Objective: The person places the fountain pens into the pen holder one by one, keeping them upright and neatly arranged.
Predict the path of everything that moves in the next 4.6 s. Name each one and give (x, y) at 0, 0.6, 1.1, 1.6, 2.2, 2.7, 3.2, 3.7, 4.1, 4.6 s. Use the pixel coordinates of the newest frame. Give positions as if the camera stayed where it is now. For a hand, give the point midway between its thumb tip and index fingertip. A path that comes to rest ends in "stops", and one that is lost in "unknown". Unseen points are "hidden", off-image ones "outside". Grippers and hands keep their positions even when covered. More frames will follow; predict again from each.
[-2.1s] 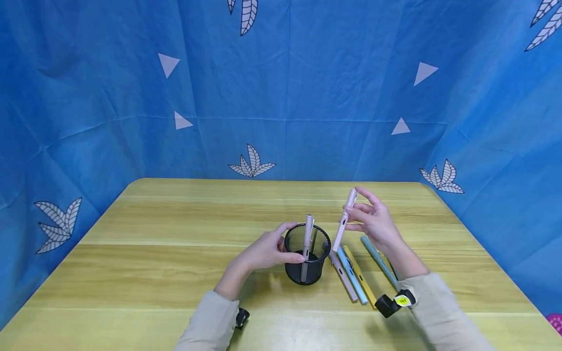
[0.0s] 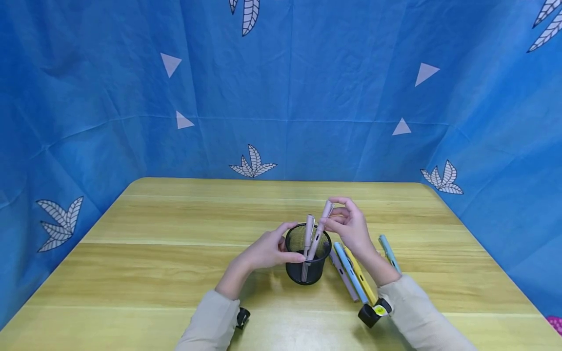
pale pink fountain pen: (318, 236) (316, 242) (315, 246) stops
right hand: (326, 209) (322, 213) (319, 217) (318, 217) (324, 216) (334, 219) (345, 222) (352, 227) (357, 231) (368, 235)

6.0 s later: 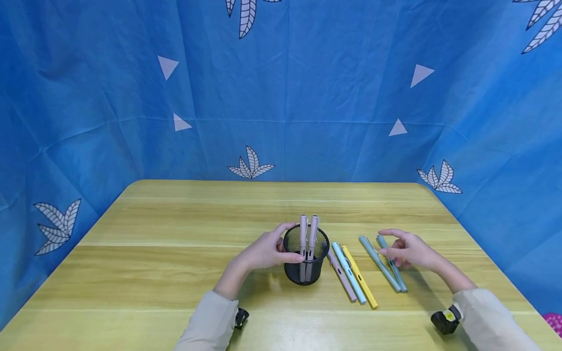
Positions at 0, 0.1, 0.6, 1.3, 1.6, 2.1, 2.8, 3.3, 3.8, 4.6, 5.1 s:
teal fountain pen: (393, 263) (393, 263) (393, 263) (393, 263) (390, 262) (393, 264) (393, 261) (388, 259) (380, 252) (364, 238) (357, 234)
right hand: (380, 241) (381, 241) (382, 242) (383, 241) (381, 241) (383, 243) (384, 241) (379, 236) (375, 230) (362, 219) (357, 216)

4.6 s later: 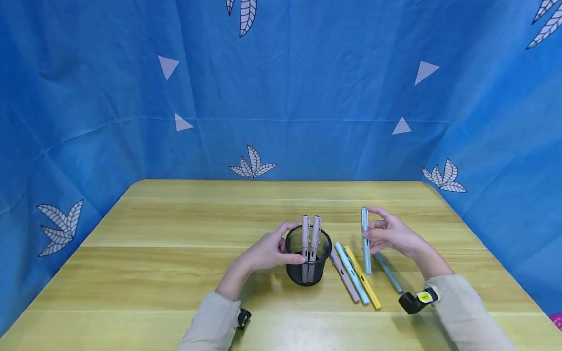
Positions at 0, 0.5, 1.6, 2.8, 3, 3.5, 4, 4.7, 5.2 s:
teal fountain pen: (366, 241) (359, 238) (349, 226) (343, 217) (340, 217) (337, 221) (332, 225) (325, 233) (323, 242)
right hand: (365, 219) (360, 216) (355, 203) (355, 196) (352, 196) (347, 198) (340, 202) (331, 209) (327, 215)

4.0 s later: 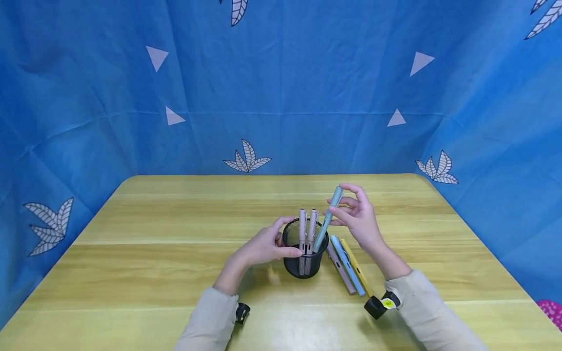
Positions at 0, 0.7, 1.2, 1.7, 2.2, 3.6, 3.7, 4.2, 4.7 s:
teal fountain pen: (328, 219) (320, 228) (319, 236) (316, 241) stops
right hand: (335, 197) (326, 203) (323, 209) (320, 215) (321, 213) (351, 218) (352, 219) (360, 222) (366, 224)

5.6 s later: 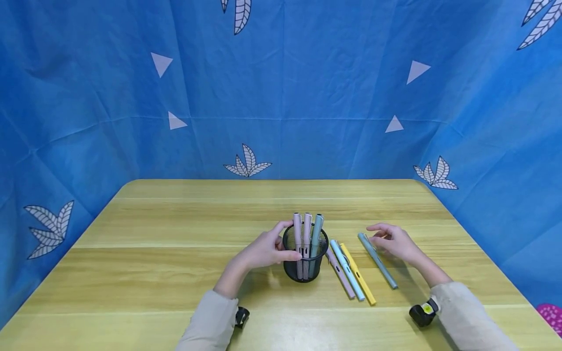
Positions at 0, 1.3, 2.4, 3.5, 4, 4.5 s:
teal fountain pen: (378, 260) (378, 261) (378, 260) (368, 246) (364, 238) (362, 231)
right hand: (369, 233) (367, 243) (368, 244) (365, 225) (364, 218) (364, 209)

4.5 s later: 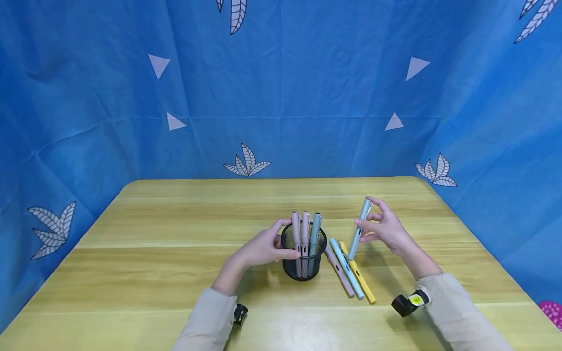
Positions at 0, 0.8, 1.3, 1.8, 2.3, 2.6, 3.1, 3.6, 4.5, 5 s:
teal fountain pen: (359, 229) (351, 220) (348, 214) (341, 213) (333, 219) (330, 220) (321, 231) (316, 242) (312, 246) (312, 246)
right hand: (362, 207) (360, 197) (360, 191) (352, 190) (342, 194) (336, 196) (323, 206) (320, 216) (331, 220) (340, 235)

